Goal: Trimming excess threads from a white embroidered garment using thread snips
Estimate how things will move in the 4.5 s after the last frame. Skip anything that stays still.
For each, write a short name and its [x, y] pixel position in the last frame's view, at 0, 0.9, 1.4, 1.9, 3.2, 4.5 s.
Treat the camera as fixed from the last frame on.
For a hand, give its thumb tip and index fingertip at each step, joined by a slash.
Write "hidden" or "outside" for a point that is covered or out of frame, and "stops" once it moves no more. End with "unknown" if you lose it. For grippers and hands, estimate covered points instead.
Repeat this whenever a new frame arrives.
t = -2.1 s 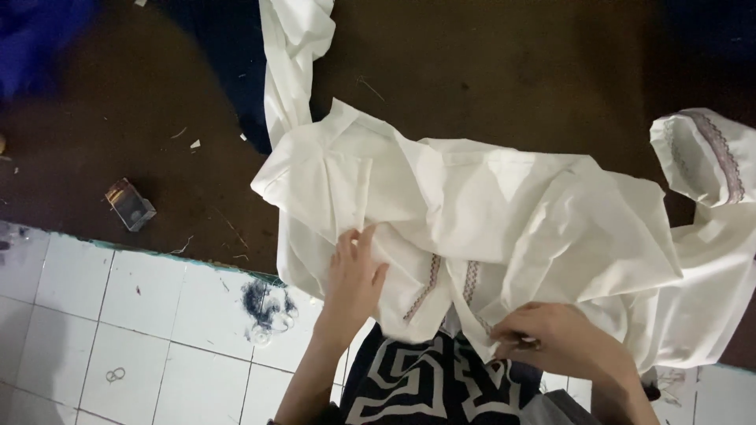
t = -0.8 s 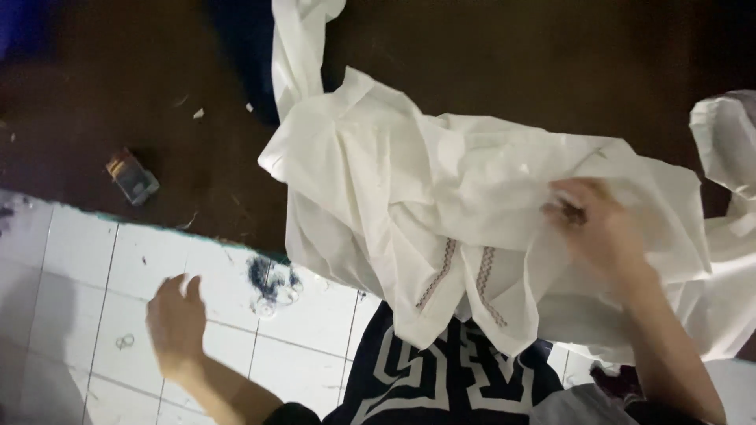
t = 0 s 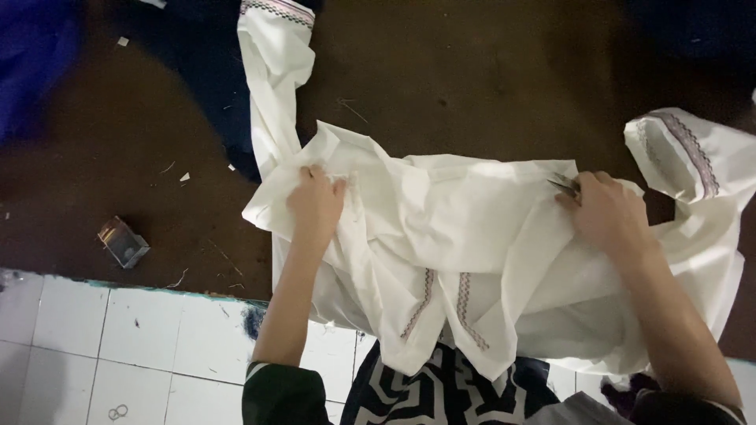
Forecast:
white embroidered shirt: [455, 242] [450, 233] [474, 108] [460, 89] [466, 64] [444, 108]
thread snips: [567, 187] [628, 277] [591, 162] [564, 77] [535, 112] [549, 198]
left hand: [336, 178]/[315, 168] [304, 206]/[296, 209] [306, 10]/outside [368, 99]/[349, 69] [423, 116]/[421, 111] [324, 276]/[329, 277]
right hand: [561, 197]/[578, 194] [609, 287]/[596, 279] unknown

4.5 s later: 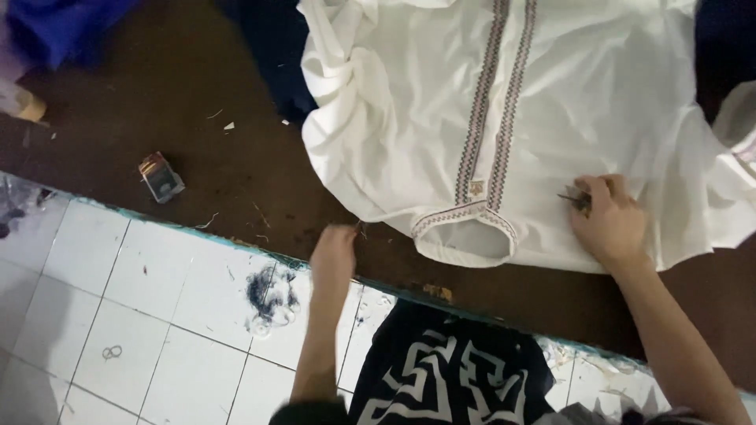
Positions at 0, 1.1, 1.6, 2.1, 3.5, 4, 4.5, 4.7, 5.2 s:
white embroidered shirt: [502, 71] [502, 71] [502, 71] [502, 71] [502, 71] [502, 71] [503, 101] [515, 106] [509, 96]
thread snips: [578, 201] [580, 204] [583, 207] [584, 207] [580, 209] [636, 255] [616, 284] [614, 309] [748, 166]
left hand: [343, 239]/[347, 241] [224, 335]/[219, 341] [409, 208]/[399, 215] [273, 293]/[269, 301] [383, 301]/[386, 303] [355, 225]/[348, 200] [339, 221]/[337, 218] [339, 228]/[336, 226] [474, 259]/[492, 227]
right hand: [576, 203]/[584, 183] [572, 202]/[580, 182] [577, 208]/[586, 185] [577, 207]/[586, 185] [577, 213]/[585, 187] [622, 244]/[628, 234] [610, 290]/[612, 272] [609, 315]/[604, 298] [753, 171]/[750, 161]

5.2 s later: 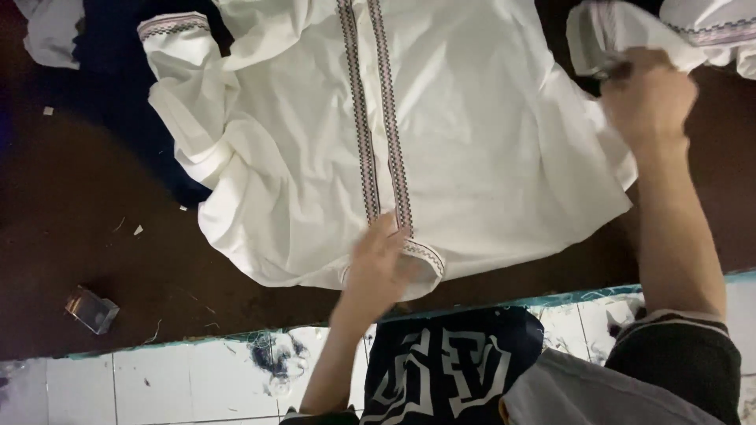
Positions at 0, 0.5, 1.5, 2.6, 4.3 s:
white embroidered shirt: [372, 100] [382, 100] [375, 124] [382, 122] [377, 102]
thread snips: [617, 71] [571, 127] [456, 270] [516, 236] [528, 221]
left hand: [408, 263]/[410, 227] [446, 285]/[438, 253] [383, 212]/[406, 194] [416, 227]/[429, 223] [386, 216]/[385, 189]
right hand: [623, 74]/[617, 66] [755, 95]/[746, 90] [419, 287]/[430, 245] [489, 229]/[496, 211] [503, 220]/[503, 214]

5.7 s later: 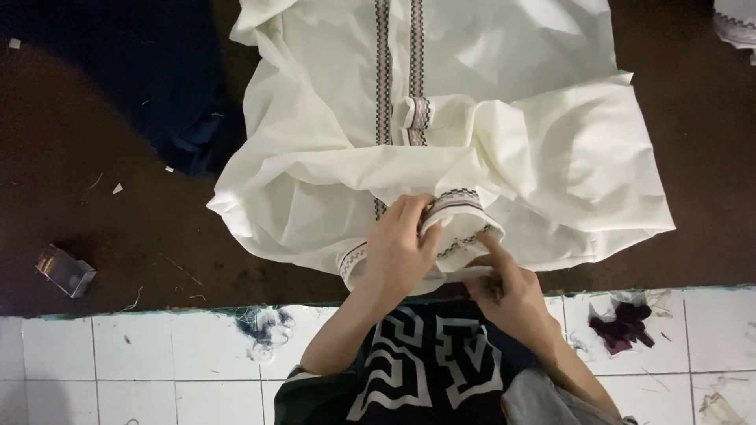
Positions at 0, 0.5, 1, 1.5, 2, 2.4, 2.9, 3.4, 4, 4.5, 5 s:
white embroidered shirt: [399, 106] [400, 99] [402, 95] [406, 98] [405, 97] [406, 99] [406, 101] [409, 98] [412, 97] [408, 97] [408, 102]
thread snips: [496, 283] [530, 242] [531, 239] [530, 286] [511, 258] [522, 259] [503, 275] [499, 274] [503, 277] [501, 279] [490, 283]
left hand: [436, 217]/[434, 201] [475, 229]/[477, 200] [487, 265]/[500, 219] [465, 244]/[472, 224] [466, 252]/[478, 221] [463, 256]/[473, 239] [463, 258]/[466, 245] [477, 265]/[473, 258] [478, 268]/[478, 259] [474, 274]/[481, 266] [469, 280]/[473, 271]
right hand: [475, 275]/[481, 230] [502, 232]/[496, 237] [493, 240]/[487, 237] [490, 285]/[510, 252] [493, 237]/[487, 244] [496, 241]/[492, 245] [482, 290]/[496, 273] [483, 279]/[492, 281] [489, 280]/[497, 284] [488, 287]/[494, 288] [485, 293]/[490, 283]

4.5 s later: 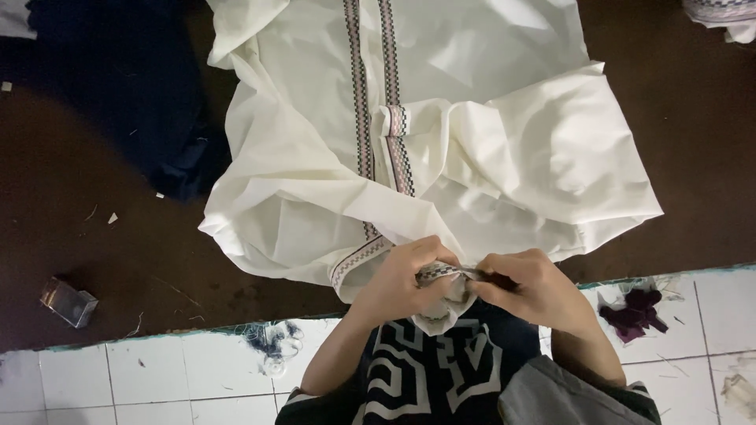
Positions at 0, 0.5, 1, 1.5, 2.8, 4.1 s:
white embroidered shirt: [378, 106] [380, 111] [380, 112] [377, 115] [373, 123] [370, 122]
thread snips: [487, 277] [476, 282] [468, 287] [473, 292] [485, 280] [464, 308]
left hand: [457, 275]/[465, 266] [454, 281]/[458, 272] [452, 285]/[455, 279] [448, 295]/[452, 284] [393, 275]/[403, 286] [412, 284]/[410, 296]
right hand: [475, 286]/[481, 287] [472, 293]/[477, 282] [470, 291]/[483, 292] [471, 297]/[480, 293] [466, 287]/[470, 265] [450, 322]/[457, 299]

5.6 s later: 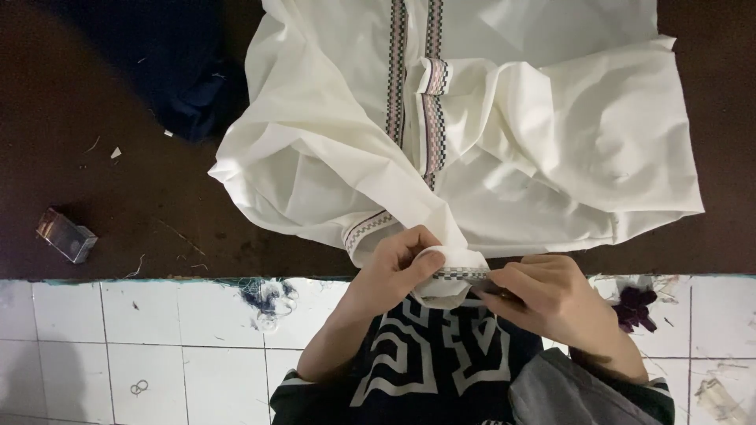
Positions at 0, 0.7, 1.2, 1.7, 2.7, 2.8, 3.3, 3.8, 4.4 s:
white embroidered shirt: [412, 77] [412, 78] [410, 79] [413, 74] [411, 68] [412, 62] [410, 43] [413, 47] [422, 39]
thread snips: [488, 284] [502, 275] [471, 281] [470, 277] [484, 265] [481, 264] [527, 195] [602, 116] [494, 218]
left hand: [441, 255]/[437, 265] [441, 250]/[443, 256] [448, 254]/[451, 260] [452, 255]/[450, 261] [447, 250]/[452, 247] [450, 251]/[455, 245] [219, 71]/[213, 62] [361, 259]/[363, 214] [416, 263]/[407, 241]
right hand: [478, 293]/[496, 286] [482, 294]/[490, 254] [467, 297]/[480, 271] [467, 290]/[484, 274] [460, 260]/[461, 252] [465, 258]/[464, 252] [505, 196]/[501, 190] [592, 129]/[599, 124] [503, 240]/[471, 193]

